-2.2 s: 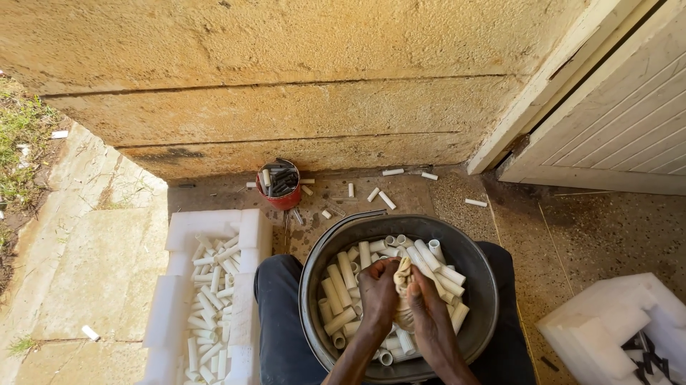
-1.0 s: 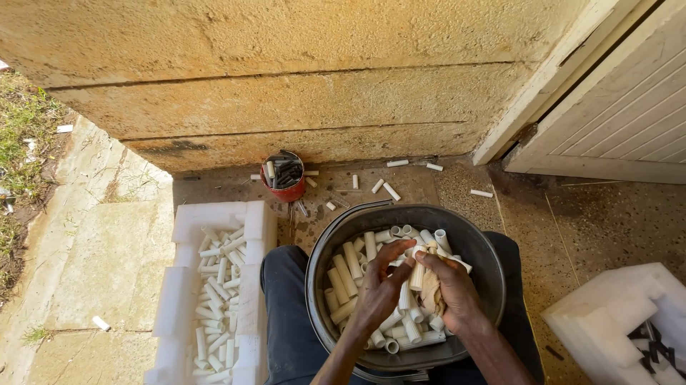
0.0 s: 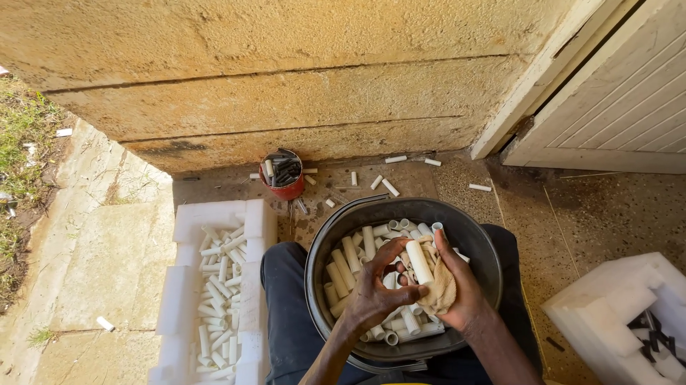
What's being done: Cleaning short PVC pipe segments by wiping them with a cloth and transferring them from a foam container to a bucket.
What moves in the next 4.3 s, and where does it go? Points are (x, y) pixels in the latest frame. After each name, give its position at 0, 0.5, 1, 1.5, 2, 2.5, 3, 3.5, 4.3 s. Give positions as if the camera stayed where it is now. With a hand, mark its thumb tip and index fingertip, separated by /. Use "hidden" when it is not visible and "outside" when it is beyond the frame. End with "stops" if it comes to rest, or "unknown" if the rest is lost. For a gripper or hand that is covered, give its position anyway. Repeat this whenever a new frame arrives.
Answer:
beige cloth: (439, 287) (435, 294) (441, 293) (441, 292) (449, 293) (447, 287) (445, 283) (446, 286) (422, 291)
short white PVC pipe: (419, 262) (401, 254) (266, 244) (192, 362) hidden hidden hidden hidden hidden
short white PVC pipe: hidden hidden hidden hidden hidden hidden (383, 257) (385, 261) (406, 260)
left hand: (424, 286)/(415, 243) (399, 278)/(388, 242) (281, 256)/(256, 240) (206, 352)/(184, 377) (250, 267)/(246, 253) (359, 272)/(363, 268) (380, 255)/(386, 246) (385, 261)/(392, 245) (416, 267)/(402, 242)
right hand: (437, 234)/(406, 243) (429, 256)/(420, 255) (432, 265)/(439, 274) (434, 264)/(445, 281) (438, 283)/(441, 284) (435, 284)/(436, 275) (430, 284)/(431, 277) (431, 282)/(432, 277) (432, 249)/(426, 245)

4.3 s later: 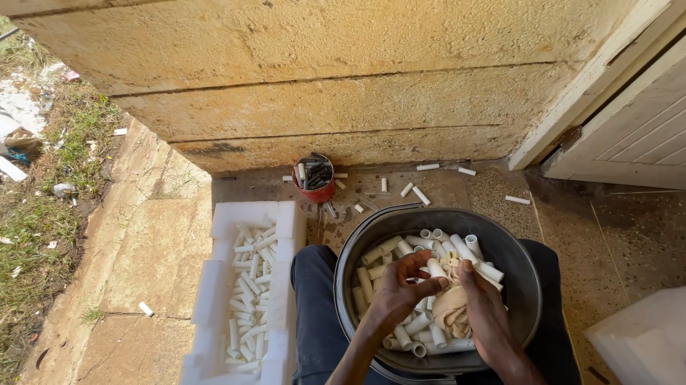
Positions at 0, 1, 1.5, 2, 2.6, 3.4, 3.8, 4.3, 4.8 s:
beige cloth: (451, 304) (467, 295) (468, 311) (476, 319) (468, 298) (456, 327) (451, 294) (482, 310) (483, 315)
short white PVC pipe: (436, 272) (453, 283) (455, 282) (468, 285) (454, 296) (445, 281) (439, 304) (373, 237) (329, 229)
left hand: (446, 280)/(432, 253) (456, 297)/(446, 245) (459, 303)/(444, 245) (476, 313)/(457, 252) (460, 325)/(455, 275) (450, 307)/(448, 260) (435, 324)/(438, 265) (371, 253)/(397, 231) (338, 245)/(331, 218)
right hand: (464, 262)/(457, 258) (464, 257)/(453, 256) (464, 262)/(455, 259) (469, 271)/(458, 264) (446, 273)/(441, 278) (449, 276)/(428, 287) (423, 280)/(429, 289) (469, 274)/(458, 278) (468, 286)/(467, 288)

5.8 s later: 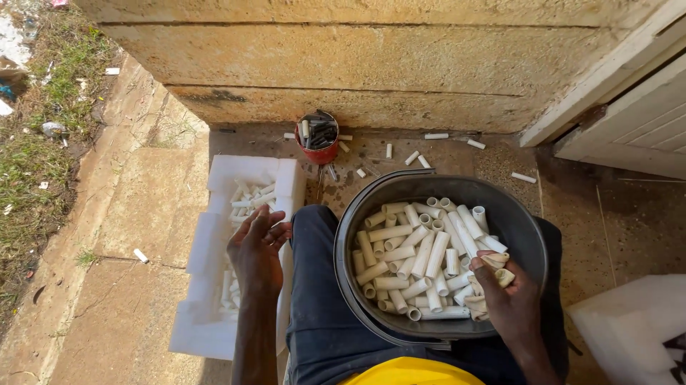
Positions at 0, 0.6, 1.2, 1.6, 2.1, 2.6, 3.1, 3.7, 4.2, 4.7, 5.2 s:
beige cloth: (489, 278) (489, 278) (490, 275) (487, 277) (482, 273) (483, 268) (486, 272) (435, 222) (426, 250) (449, 230) (447, 243)
short white PVC pipe: hidden hidden (413, 236) (415, 219) (412, 216) (435, 222) (429, 219) (431, 217) (432, 215) (432, 229) (431, 231)
left hand: (270, 215)/(272, 210) (397, 254)/(402, 251) (407, 241)/(416, 224) (411, 233)/(421, 206) (417, 217)/(417, 201) (443, 227)/(454, 207) (440, 227)/(437, 208) (423, 207)/(434, 202) (409, 197)/(436, 203) (440, 211)/(443, 198) (424, 214)/(440, 203)
right hand: (477, 263)/(479, 255) (475, 266)/(478, 255) (471, 269)/(477, 260) (470, 270)/(477, 264) (467, 271)/(472, 261) (468, 262)/(471, 253) (471, 265)/(476, 255) (439, 240)/(447, 209) (424, 248)/(426, 226) (459, 210)/(445, 213) (459, 215)/(430, 215)

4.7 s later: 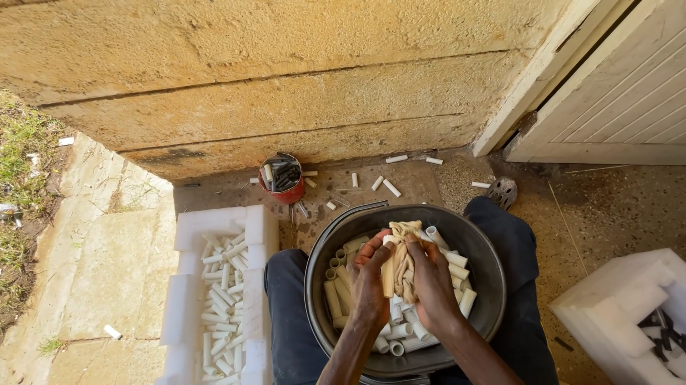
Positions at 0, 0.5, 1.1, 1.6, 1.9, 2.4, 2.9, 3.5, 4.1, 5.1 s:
beige cloth: (404, 260) (404, 274) (398, 288) (407, 314) (427, 305) (435, 306) (434, 307) (436, 307) (435, 305) (433, 301)
short white PVC pipe: (388, 262) (388, 264) (379, 250) (360, 238) (348, 237) (224, 292) (192, 368) hidden hidden hidden
left hand: (391, 244)/(393, 230) (378, 249)/(394, 234) (383, 250)/(391, 253) (365, 232)/(379, 253) (358, 236)/(351, 223) (192, 291)/(220, 280) (163, 370)/(188, 372) (345, 251)/(347, 237) (386, 254)/(386, 260) (392, 265)/(385, 233)
right hand: (409, 239)/(398, 244) (408, 246)/(385, 248) (395, 256)/(377, 267) (398, 280)/(391, 280) (422, 280)/(424, 297) (429, 294)/(434, 297) (428, 294)/(432, 296) (433, 296)/(431, 295) (430, 295)/(431, 291) (429, 295)/(429, 288)

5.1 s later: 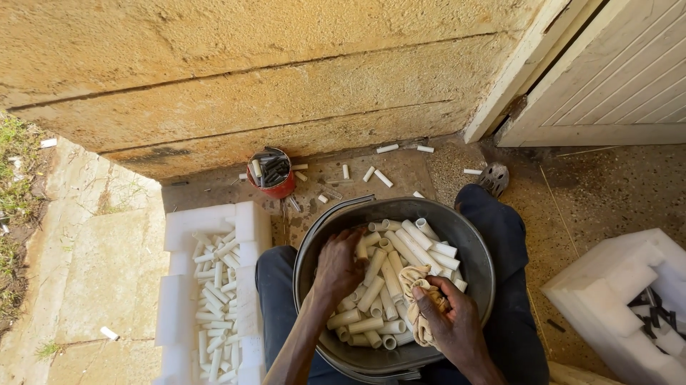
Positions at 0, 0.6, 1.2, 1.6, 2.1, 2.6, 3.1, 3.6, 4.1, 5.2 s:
beige cloth: (422, 299) (427, 305) (408, 270) (413, 293) (411, 284) (411, 288) (419, 305) (441, 298) stops
short white PVC pipe: (361, 248) (384, 262) (395, 278) (404, 292) (402, 284) (401, 276) (353, 252) (217, 306) hidden hidden
left hand: (381, 264)/(373, 232) (389, 270)/(380, 238) (406, 286)/(406, 258) (412, 293)/(402, 252) (404, 300)/(396, 280) (404, 289)/(396, 262) (364, 263)/(351, 240) (217, 308)/(210, 299) (173, 324)/(173, 333) (383, 242)/(374, 223)
right hand: (419, 294)/(419, 286) (422, 291)/(420, 286) (397, 262)/(400, 242) (405, 260)/(393, 251) (393, 286)/(397, 249) (399, 250)/(390, 244) (404, 281)/(403, 266) (428, 283)/(439, 267) stops

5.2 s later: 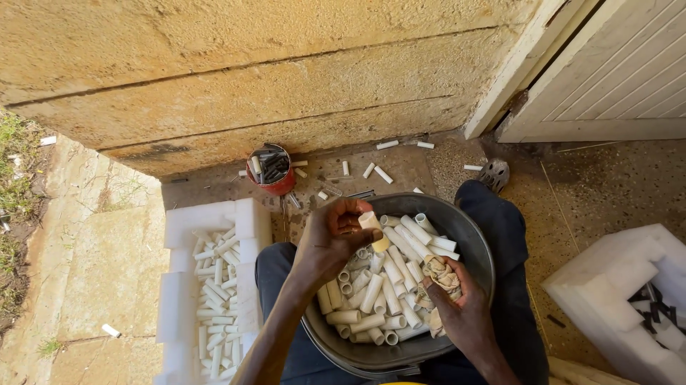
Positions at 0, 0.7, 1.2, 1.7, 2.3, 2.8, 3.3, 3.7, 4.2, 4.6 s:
beige cloth: (442, 287) (441, 278) (418, 265) (416, 269) (419, 266) (426, 254) (429, 245) (426, 282) (437, 278) (440, 280)
short white PVC pipe: (374, 231) (388, 251) (404, 272) (409, 275) (406, 270) (410, 264) (418, 270) (398, 258) (213, 289) hidden
left hand: (382, 234)/(372, 216) (386, 240)/(390, 229) (426, 286)/(399, 235) (430, 288)/(384, 217) (423, 292)/(394, 223) (423, 281)/(405, 232) (432, 298)/(412, 235) (410, 275)/(393, 237) (226, 288)/(209, 288) (176, 339)/(174, 352)
right hand: (428, 281)/(437, 258) (436, 259)/(431, 248) (423, 238)/(411, 236) (408, 244)/(400, 222) (415, 250)/(405, 225) (413, 258)/(408, 241) (421, 247)/(411, 238) (417, 256)/(406, 264) (424, 284)/(442, 258) (427, 281)/(444, 259)

